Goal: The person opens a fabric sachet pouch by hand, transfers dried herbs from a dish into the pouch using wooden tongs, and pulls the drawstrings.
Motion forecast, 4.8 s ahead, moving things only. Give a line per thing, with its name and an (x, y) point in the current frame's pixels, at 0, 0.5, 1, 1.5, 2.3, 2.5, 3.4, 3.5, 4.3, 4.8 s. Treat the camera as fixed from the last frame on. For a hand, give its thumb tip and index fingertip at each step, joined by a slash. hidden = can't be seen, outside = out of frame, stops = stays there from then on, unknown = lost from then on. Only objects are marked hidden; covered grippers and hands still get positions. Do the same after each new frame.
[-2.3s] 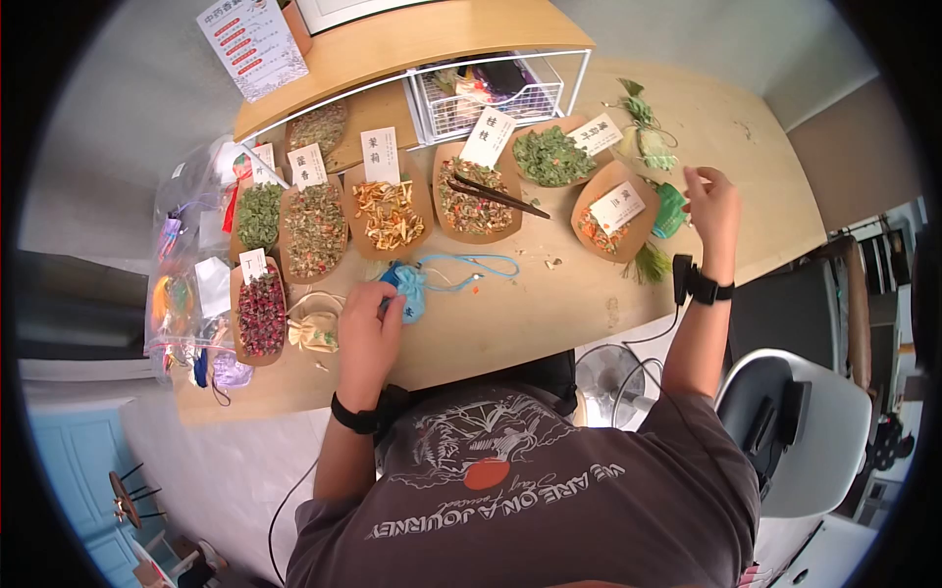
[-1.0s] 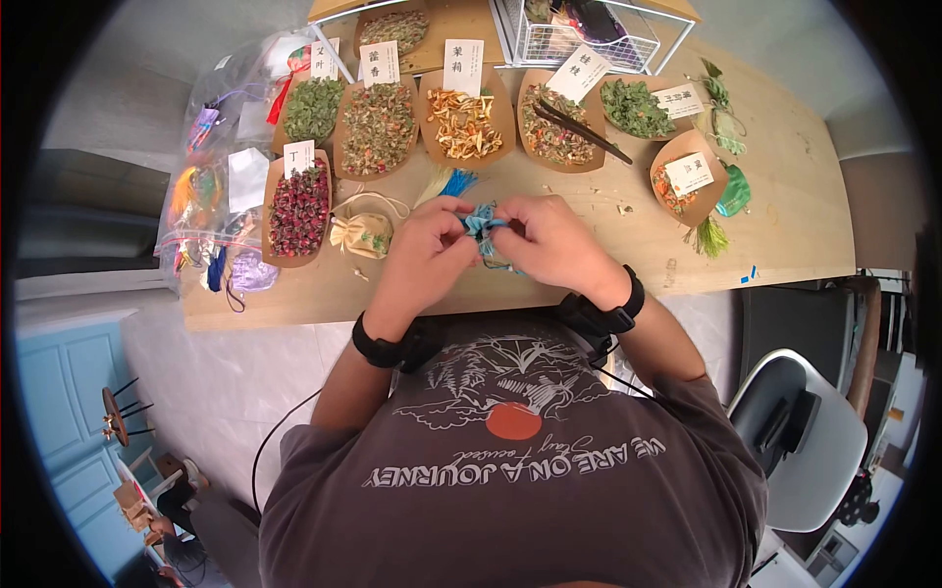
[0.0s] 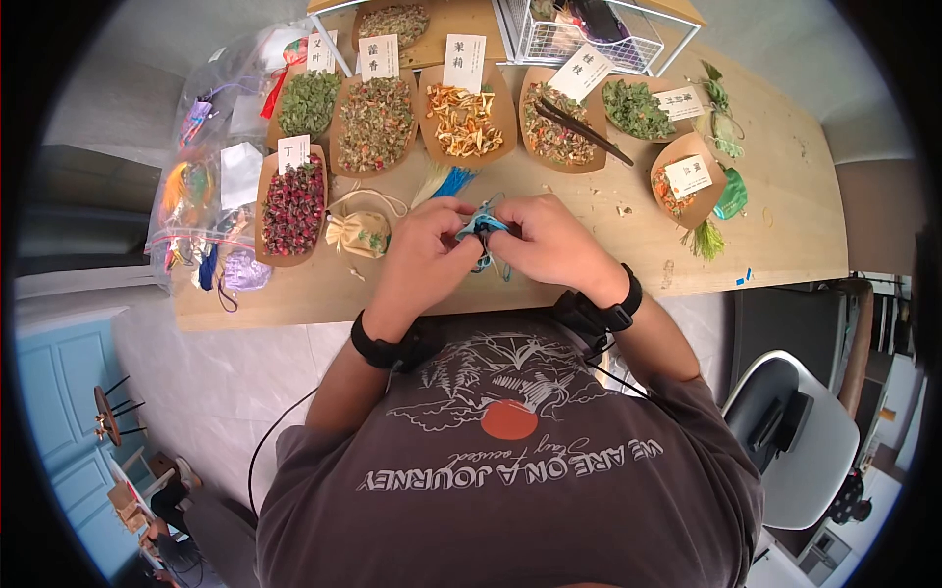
light blue drawstring sachet pouch: (483, 232) (484, 239) (493, 244) (474, 227) (492, 230) (484, 228) (490, 235) (493, 235) (512, 214) (521, 209)
left hand: (472, 242)/(461, 248) (454, 247)/(441, 250) (469, 232)/(453, 232) outside (472, 274)/(443, 149) (474, 207)/(453, 191) (472, 237)/(476, 212) (476, 236)/(477, 209) (505, 257)/(510, 183) (503, 241)/(520, 205)
right hand: (498, 238)/(504, 241) (509, 235)/(520, 243) (512, 233)/(511, 243) (515, 220)/(513, 222) (512, 213)/(515, 223) (508, 215)/(512, 225) (519, 218)/(523, 222) (522, 214)/(524, 220) (592, 162)/(612, 129) (623, 136)/(628, 135)

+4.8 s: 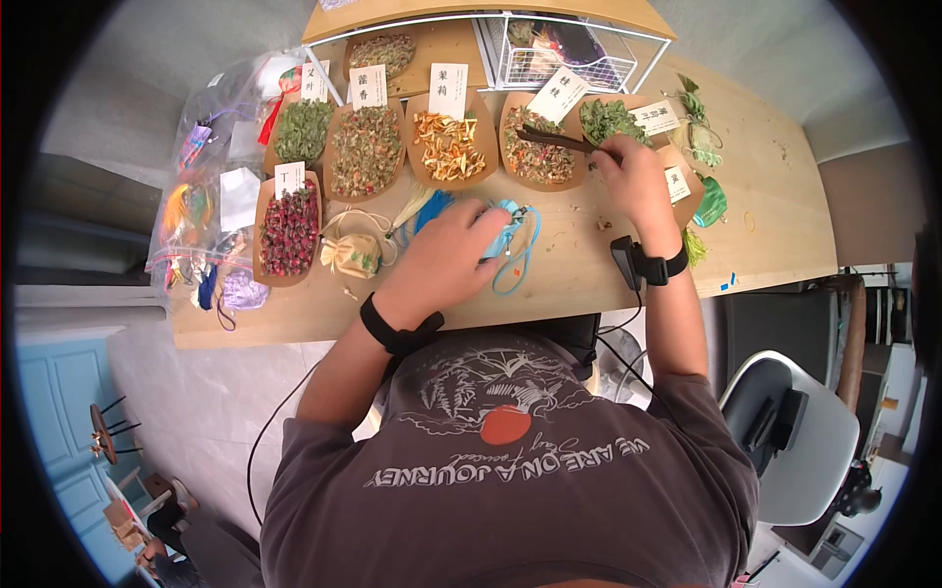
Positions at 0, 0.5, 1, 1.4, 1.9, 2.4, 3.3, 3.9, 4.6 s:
light blue drawstring sachet pouch: (502, 228) (525, 197) (534, 196) (533, 211) (534, 217) (536, 231) (530, 225) (530, 218) (552, 209)
dark wooden tongs: (570, 143) (560, 118) (584, 115) (578, 106) (587, 119) (595, 127) (615, 128) (601, 126) (582, 105)
left hand: (487, 259)/(501, 223) (525, 229)/(522, 182) (541, 233)/(536, 158) (537, 245)/(546, 201) (539, 256)/(553, 219) (532, 250)/(549, 216) (536, 259)/(553, 226) (535, 254)/(551, 219) (553, 244)/(568, 215)
right hand: (598, 153)/(602, 152) (551, 112)/(553, 110) (577, 112)/(576, 108) (564, 110)/(566, 98) (570, 122)/(574, 111) (574, 126)/(579, 113) (591, 123)/(595, 109) (583, 126)/(585, 111) (566, 118)/(571, 107)

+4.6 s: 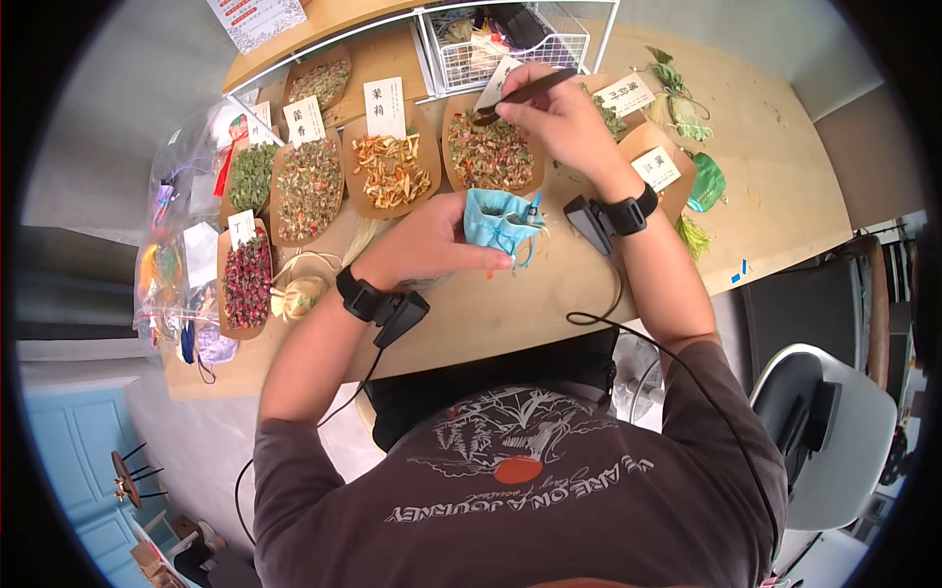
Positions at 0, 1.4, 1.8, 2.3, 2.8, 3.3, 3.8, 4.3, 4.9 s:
light blue drawstring sachet pouch: (499, 222) (471, 211) (468, 225) (473, 235) (478, 231) (469, 215) (473, 231) (470, 229) (461, 211)
dark wooden tongs: (525, 93) (528, 137) (555, 97) (532, 106) (516, 114) (544, 96) (546, 94) (520, 117) (543, 96)
left hand: (505, 264)/(522, 225) (490, 259)/(492, 194) (488, 268)/(496, 215) (490, 276)/(490, 219) (487, 270)/(494, 233) (485, 259)/(494, 230) (485, 267)/(490, 223) (488, 267)/(494, 229) (483, 253)/(487, 220)
right hand: (504, 110)/(508, 96) (508, 174)/(500, 146) (527, 113)/(534, 92) (514, 125)/(524, 116) (500, 134)/(510, 126) (526, 105)/(529, 93) (525, 103)/(530, 88) (503, 129)/(511, 120) (529, 99)/(533, 88)

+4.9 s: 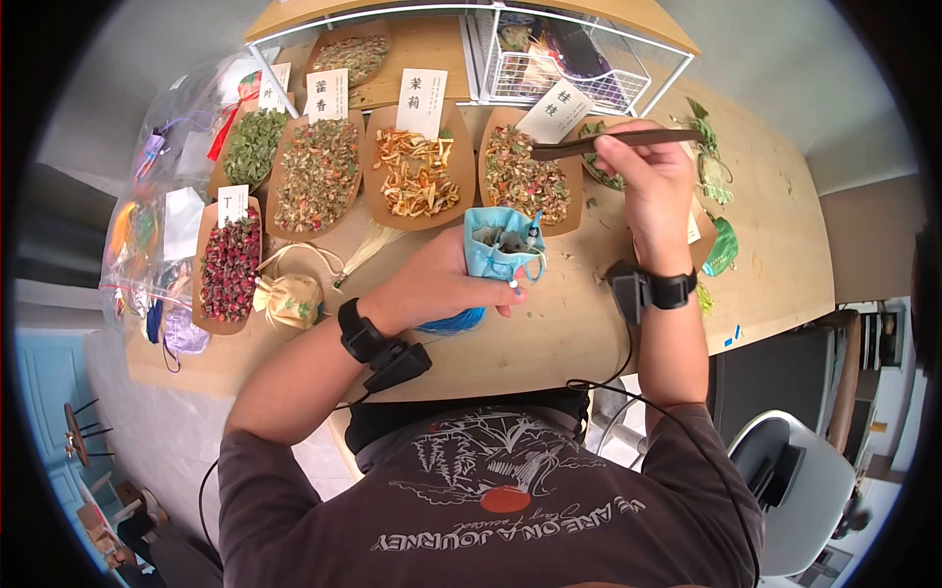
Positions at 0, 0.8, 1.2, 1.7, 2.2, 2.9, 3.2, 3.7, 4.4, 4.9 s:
light blue drawstring sachet pouch: (500, 244) (505, 260) (506, 256) (504, 251) (504, 256) (506, 277) (506, 270) (505, 266) (501, 242) (505, 250)
dark wooden tongs: (614, 141) (572, 155) (569, 156) (595, 147) (616, 153) (586, 153) (571, 154) (568, 155) (611, 160) (575, 151)
left hand: (517, 296)/(526, 259) (511, 303)/(522, 268) (511, 303)/(520, 278) (518, 301)/(527, 269) (514, 306)/(527, 263) (511, 319)/(525, 271) (516, 316)/(529, 264) (517, 311)/(524, 272) (514, 294)/(526, 257) (514, 299)/(525, 269)
right hand: (600, 141)/(604, 129) (555, 165)/(557, 148) (552, 164)/(558, 151) (572, 156)/(576, 148) (613, 155)/(619, 134) (561, 157)/(572, 151) (547, 164)/(559, 153) (546, 165)/(555, 152) (614, 158)/(620, 139) (550, 165)/(559, 149)

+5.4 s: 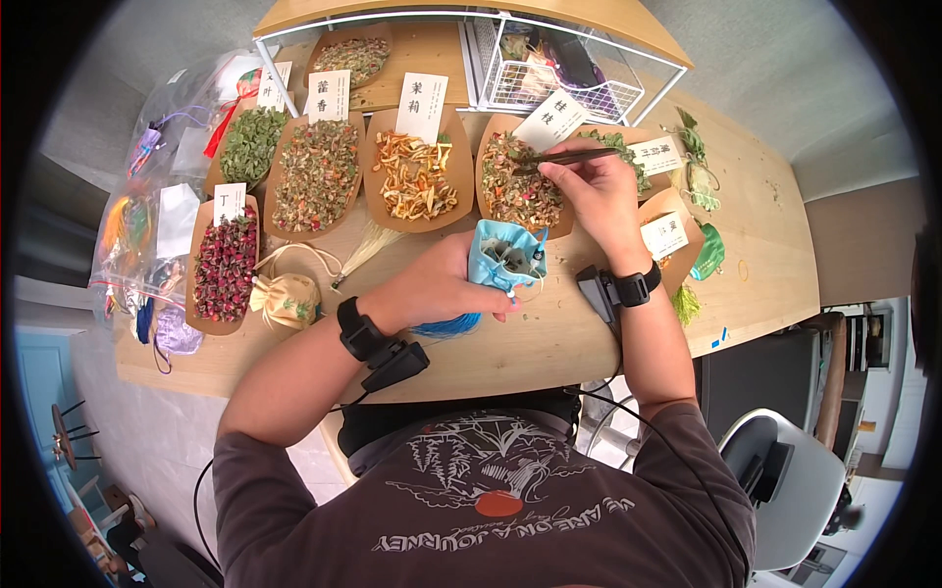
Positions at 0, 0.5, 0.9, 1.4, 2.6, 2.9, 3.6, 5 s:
light blue drawstring sachet pouch: (505, 256) (504, 255) (504, 253) (505, 249) (512, 275) (512, 274) (511, 256) (511, 264)
dark wooden tongs: (565, 159) (565, 156) (579, 156) (616, 160) (575, 169) (567, 172) (608, 166) (584, 169)
left hand: (513, 303)/(523, 272) (514, 302)/(523, 272) (517, 301)/(527, 269) (518, 301)/(528, 266) (517, 323)/(531, 271) (513, 320)/(524, 276) (514, 303)/(526, 269) (515, 307)/(524, 275)
right hand: (544, 170)/(552, 156) (544, 167)/(554, 156) (557, 160)/(565, 155) (609, 159)/(613, 143) (556, 176)/(563, 166) (547, 183)/(552, 175) (596, 172)/(603, 153) (561, 176)/(568, 169)

